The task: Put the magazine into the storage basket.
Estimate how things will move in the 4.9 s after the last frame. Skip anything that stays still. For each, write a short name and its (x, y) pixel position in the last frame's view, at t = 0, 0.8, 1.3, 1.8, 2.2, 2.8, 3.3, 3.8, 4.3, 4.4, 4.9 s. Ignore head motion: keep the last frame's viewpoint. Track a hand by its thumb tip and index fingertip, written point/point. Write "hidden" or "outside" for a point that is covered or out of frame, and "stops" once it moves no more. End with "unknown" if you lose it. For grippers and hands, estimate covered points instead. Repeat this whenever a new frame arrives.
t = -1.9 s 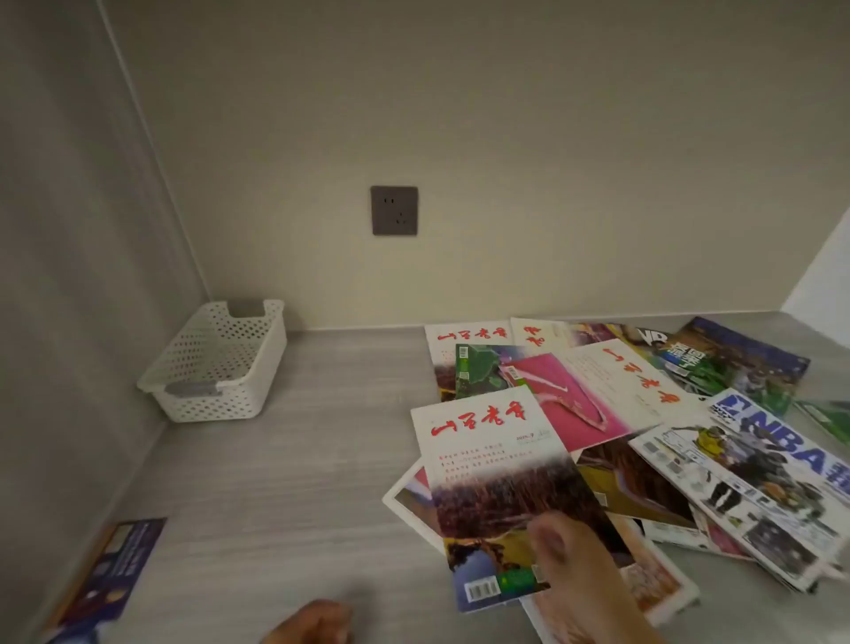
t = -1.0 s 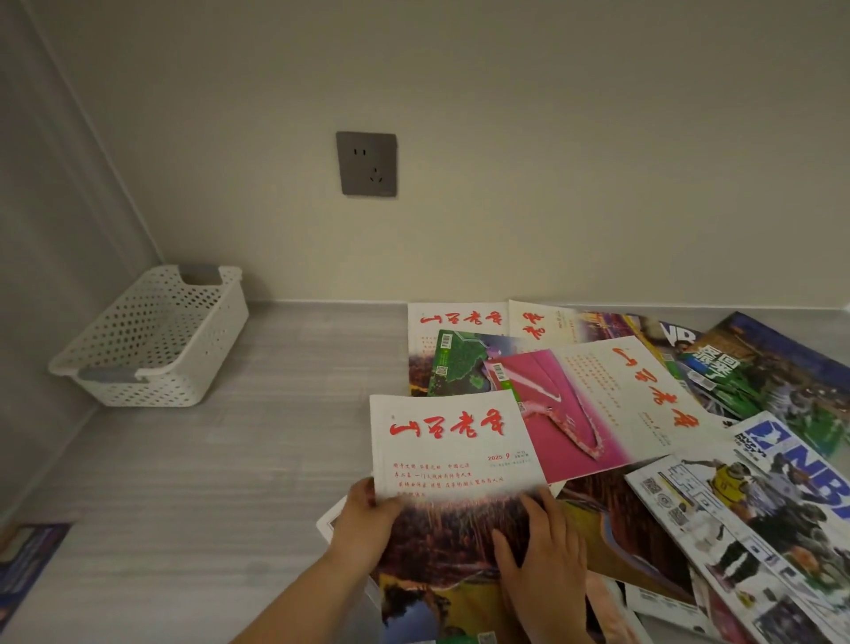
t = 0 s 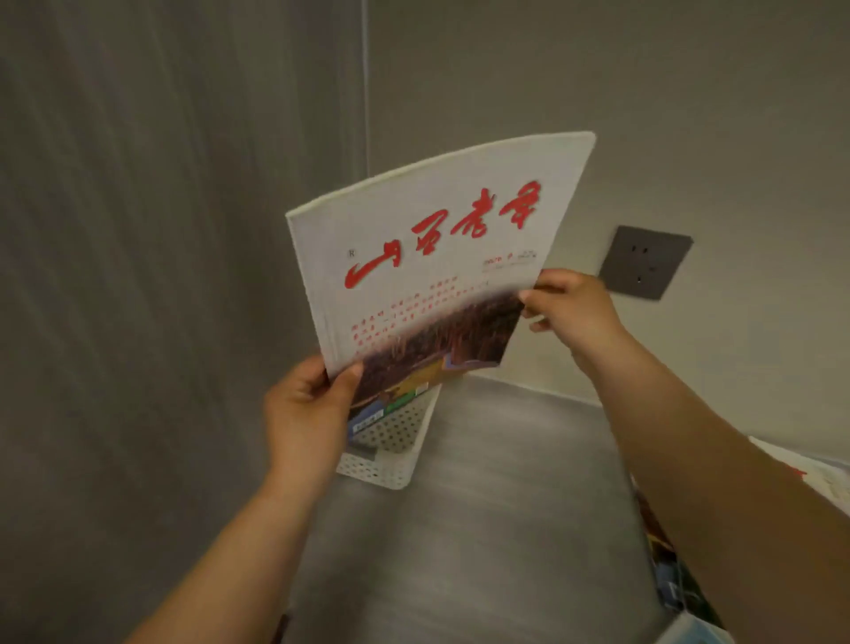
red-title magazine with autumn forest cover: (432, 289) (365, 332) (330, 331) (328, 327) (319, 335) stops
red-title magazine with pink cover: outside outside outside outside outside outside outside outside outside (770, 400) (443, 323)
left hand: (353, 363)/(361, 339) (324, 382)/(324, 367) (317, 413)/(301, 376) (350, 442)/(331, 398) (455, 520)/(473, 507) (779, 615)/(774, 580) (804, 581)/(768, 539) outside (673, 519)/(721, 504) (597, 498)/(609, 458) (346, 386)/(345, 379)
right hand: (518, 296)/(508, 282) (378, 306)/(398, 286) (315, 316)/(341, 297) (344, 326)/(359, 306) (584, 450)/(574, 440) outside outside outside outside (764, 477)/(773, 433) (481, 310)/(472, 293)

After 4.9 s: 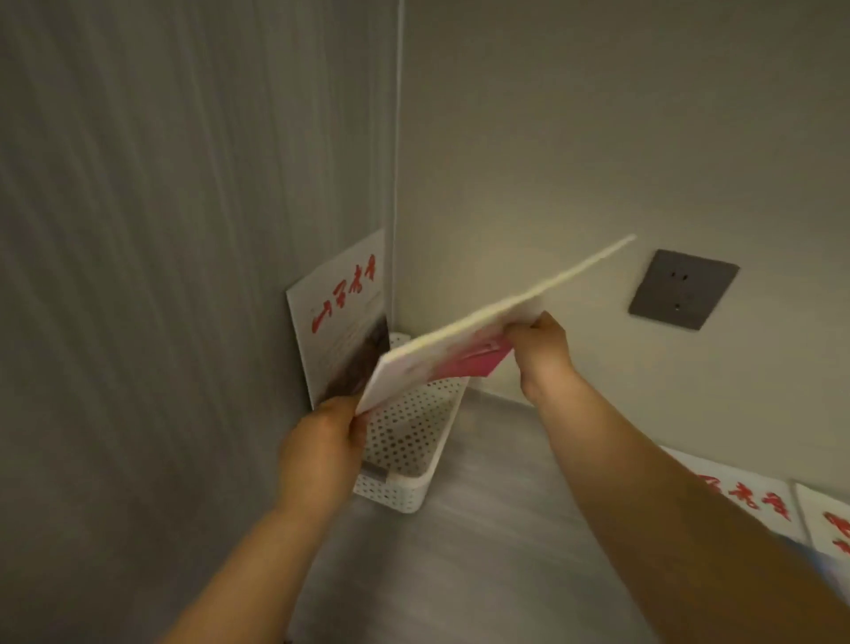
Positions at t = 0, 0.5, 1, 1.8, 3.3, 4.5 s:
red-title magazine with pink cover: (465, 345) (380, 347) (359, 347) (347, 347) stops
red-title magazine with green landscape cover: (737, 551) (737, 551) (737, 551) (737, 551) outside (760, 516)
left hand: (361, 405)/(361, 398) (340, 423)/(335, 423) (329, 433)/(325, 424) (400, 482)/(401, 466) (831, 609)/(809, 553) (705, 515)/(735, 548)
right hand: (506, 332)/(497, 314) (427, 337)/(417, 325) (363, 355)/(384, 326) (467, 395)/(458, 373) outside outside

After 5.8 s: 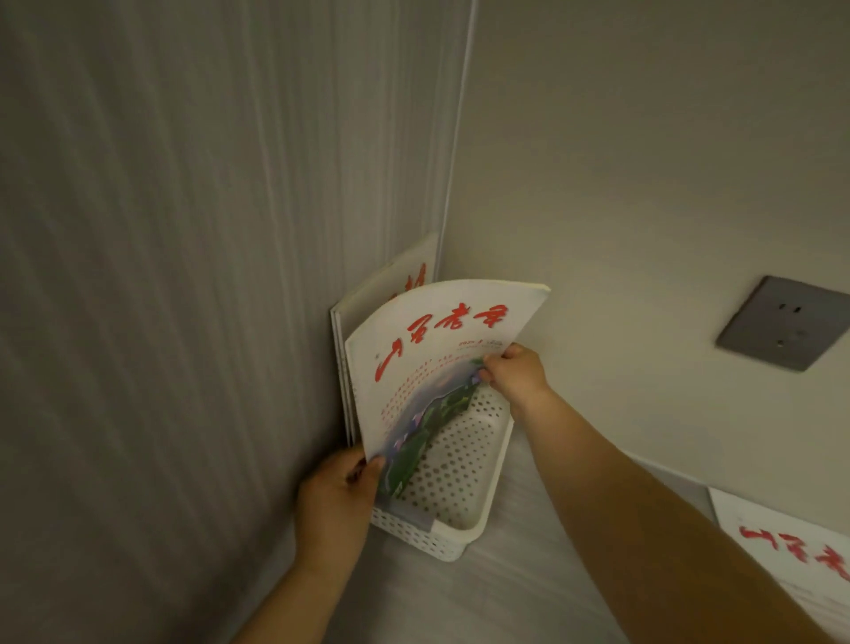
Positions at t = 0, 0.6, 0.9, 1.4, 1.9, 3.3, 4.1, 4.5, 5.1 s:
red-title magazine with green landscape cover: (425, 385) (390, 367) (386, 362) (390, 279) stops
Special Focus magazine with blue and red cover: hidden hidden hidden hidden outside (556, 452) (433, 385) (415, 376) (392, 372)
left hand: (376, 459)/(379, 444) (363, 469)/(366, 465) (364, 480)/(366, 448) outside outside (509, 595)/(516, 547) (365, 450)/(367, 439) (396, 502)/(395, 458) (387, 493)/(377, 444)
right hand: (489, 368)/(476, 361) (385, 383)/(419, 350) (388, 387)/(409, 357) (681, 540)/(655, 513) outside (707, 519)/(715, 480) (489, 359)/(474, 335) (455, 365)/(446, 348) (389, 370)/(411, 323)

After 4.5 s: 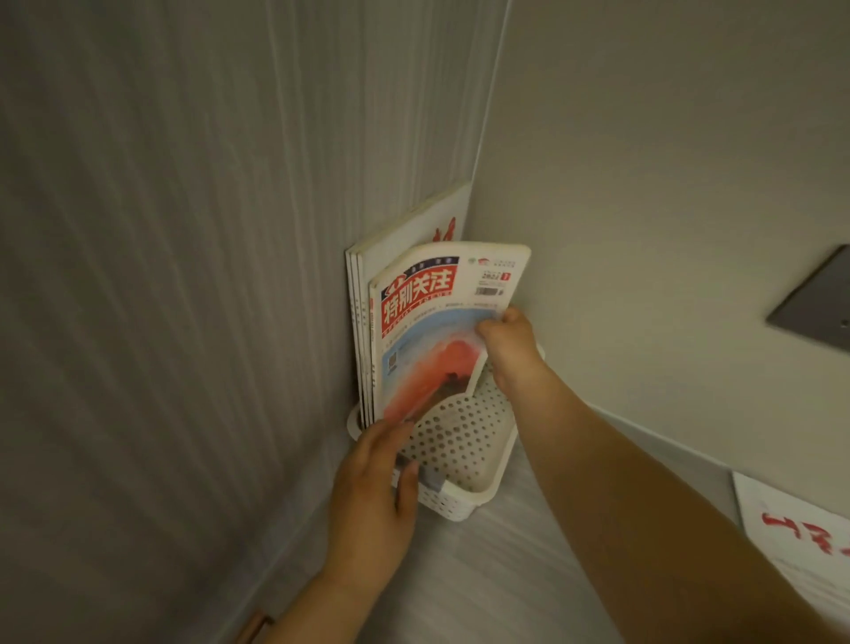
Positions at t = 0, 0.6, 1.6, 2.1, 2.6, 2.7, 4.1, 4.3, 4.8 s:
Special Focus magazine with blue and red cover: (432, 339) (408, 333) (376, 321) stops
red-title magazine with autumn forest cover: outside outside outside outside outside outside (495, 296) (484, 291) (443, 329)
left hand: (407, 461)/(408, 417) (398, 452)/(390, 402) outside outside outside outside (403, 383)/(406, 382) (402, 376)/(410, 374) (392, 424)/(393, 418)
right hand: (475, 328)/(468, 309) (406, 327)/(432, 280) outside outside outside outside (596, 287)/(586, 257) (564, 277)/(555, 249) (502, 296)/(495, 274)

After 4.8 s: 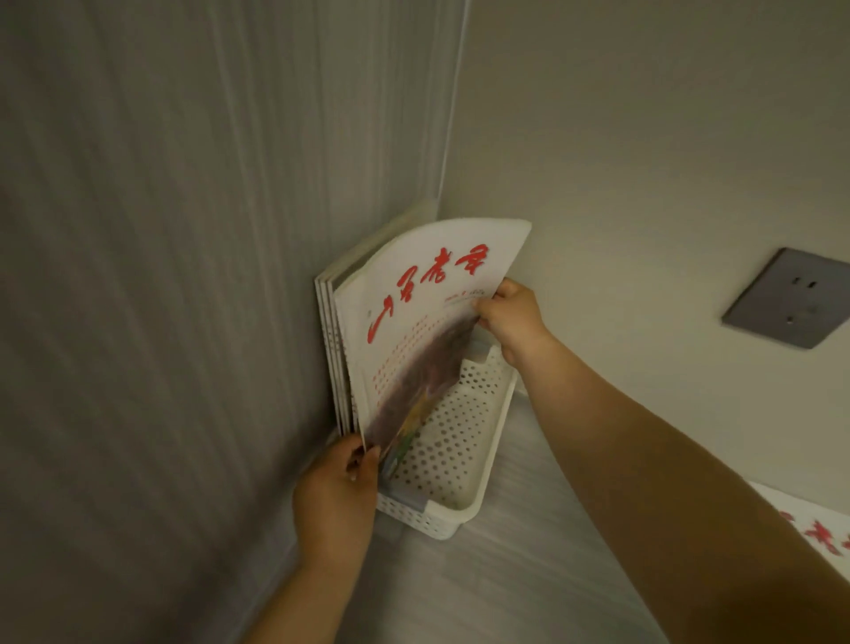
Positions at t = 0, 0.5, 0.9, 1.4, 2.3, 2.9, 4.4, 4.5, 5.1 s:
red-title magazine with autumn forest cover: (418, 345) (396, 339) (393, 327) (447, 379) stops
white NBA magazine with several players: outside outside outside outside outside outside (602, 402) (563, 354) (451, 334)
left hand: (371, 446)/(373, 440) (379, 451)/(369, 451) (373, 470)/(372, 436) (449, 526)/(464, 509) outside outside (426, 516)/(454, 526) (399, 475)/(417, 472) (392, 438)/(385, 430)
right hand: (475, 309)/(467, 288) (400, 350)/(424, 322) (386, 355)/(406, 321) (530, 426)/(521, 399) outside outside (656, 449)/(667, 415) (624, 388)/(629, 353) (503, 292)/(498, 266)

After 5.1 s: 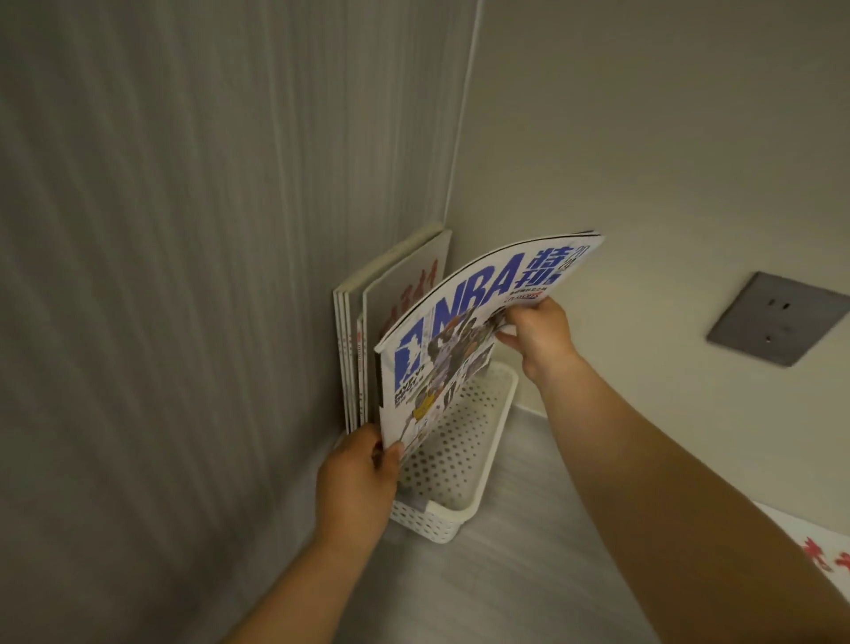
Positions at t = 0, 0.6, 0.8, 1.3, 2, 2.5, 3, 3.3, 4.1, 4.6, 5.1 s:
white NBA magazine with several players: (452, 345) (434, 355) (411, 345) (403, 344) (392, 333) stops
Special Focus magazine with pink cover: outside outside outside outside outside outside outside outside (644, 531) (524, 332) (449, 388)
left hand: (395, 440)/(389, 432) (386, 451)/(382, 454) (389, 474)/(384, 446) (385, 491)/(381, 448) outside outside outside outside (541, 531)/(588, 520) (457, 364)/(484, 341) (398, 428)/(405, 399)
right hand: (500, 307)/(496, 284) (435, 360)/(452, 330) (392, 379)/(414, 337) (403, 392)/(413, 353) outside outside outside outside (707, 492)/(686, 470) (582, 308)/(577, 290) (504, 363)/(495, 351)

